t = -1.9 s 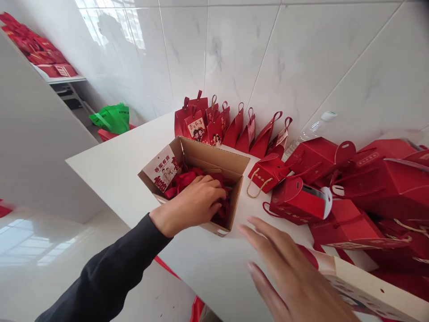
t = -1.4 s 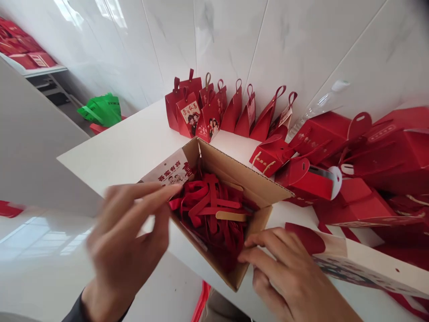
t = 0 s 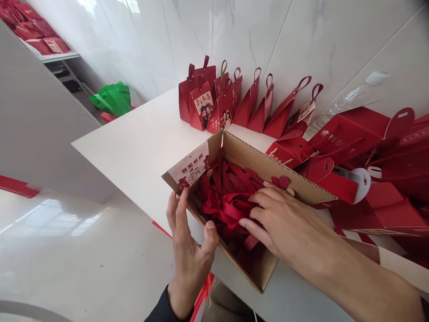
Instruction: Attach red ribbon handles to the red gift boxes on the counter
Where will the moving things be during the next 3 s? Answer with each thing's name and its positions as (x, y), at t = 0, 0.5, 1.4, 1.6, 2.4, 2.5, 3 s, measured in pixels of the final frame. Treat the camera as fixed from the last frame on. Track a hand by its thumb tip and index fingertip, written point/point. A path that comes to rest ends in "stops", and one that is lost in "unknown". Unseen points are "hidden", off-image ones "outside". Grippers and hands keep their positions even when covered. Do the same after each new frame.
dark red flower-ended strap: hidden hidden (242, 239) (242, 239) (251, 310) (244, 315) (241, 317)
bunch of red satin ribbons: (231, 207) (218, 211) (216, 216) (216, 216) hidden hidden hidden
left hand: (207, 216)/(188, 187) (208, 216)/(189, 189) (206, 217)/(190, 190) (206, 216)/(190, 190) (231, 213)/(222, 213) (231, 201)/(227, 203) (229, 192)/(228, 193)
right hand: (247, 214)/(254, 222) (229, 207)/(231, 213) (232, 195)/(232, 198) (238, 190)/(238, 193) (284, 311)/outside (284, 315)/outside (281, 320)/(274, 321)

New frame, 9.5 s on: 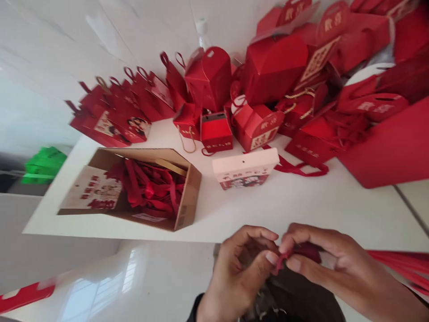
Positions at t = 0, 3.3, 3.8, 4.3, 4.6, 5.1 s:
open cardboard box: (137, 188) (137, 188) (137, 188) (139, 202) (126, 208) (119, 210)
bunch of red satin ribbons: (156, 190) (156, 190) (156, 190) (156, 190) (154, 194) (151, 202)
left hand: (280, 251)/(279, 247) (139, 193)/(143, 186) (131, 209)/(152, 207) (134, 211)/(153, 209) (124, 218)/(133, 227) (115, 217)/(130, 216)

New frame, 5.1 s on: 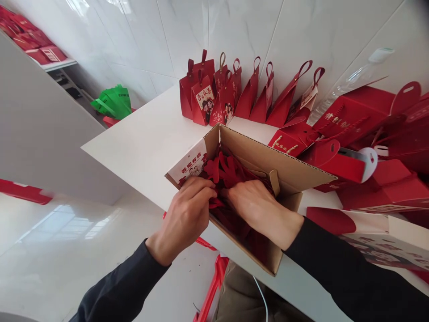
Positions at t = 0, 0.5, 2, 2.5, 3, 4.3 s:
bunch of red satin ribbons: (228, 195) (222, 199) (228, 199) (241, 186) (230, 183) (234, 201)
left hand: (204, 192)/(217, 200) (201, 192)/(216, 197) (167, 204)/(179, 215) (179, 210)/(180, 203) (186, 213)/(180, 202) (201, 197)/(190, 191)
right hand: (235, 196)/(232, 204) (238, 198)/(237, 198) (247, 210)/(232, 200) (269, 180)/(257, 184) (242, 189)/(245, 197) (232, 201)/(226, 206)

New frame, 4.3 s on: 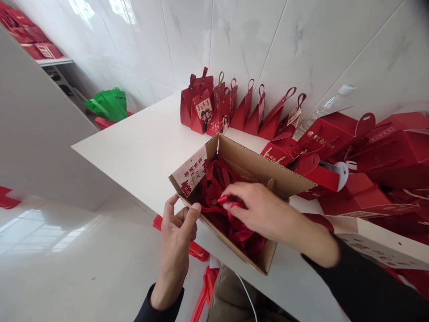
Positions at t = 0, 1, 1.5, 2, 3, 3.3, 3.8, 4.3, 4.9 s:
open cardboard box: (235, 199) (233, 201) (228, 203) (183, 199) (184, 200) (185, 199) stops
bunch of red satin ribbons: (229, 206) (271, 134) (306, 75) (219, 166) (228, 159) (231, 157) stops
left hand: (200, 199)/(188, 194) (199, 202)/(187, 196) (181, 194)/(174, 206) (138, 195)/(131, 207) (138, 202)/(138, 212) (140, 203)/(140, 211) (140, 202)/(144, 205) stops

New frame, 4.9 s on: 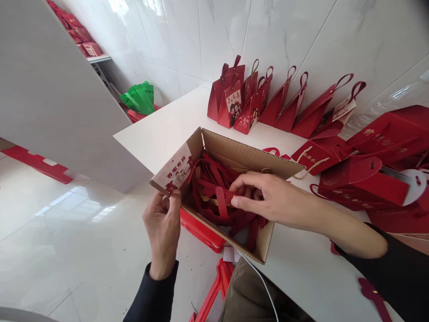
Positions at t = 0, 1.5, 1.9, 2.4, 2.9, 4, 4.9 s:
red flower-ended strap with tan strap: hidden hidden (256, 184) (269, 193) (260, 179) hidden (194, 215)
left hand: (178, 189)/(180, 196) (181, 189)/(181, 194) (178, 188)/(182, 194) (180, 203)/(181, 196) (252, 201)/(252, 209) unknown
right hand: (231, 199)/(231, 198) (234, 205)/(228, 204) (256, 185)/(256, 185) (253, 194)/(259, 189) (243, 176)/(245, 173) (230, 203)/(218, 188) (232, 195)/(229, 198)

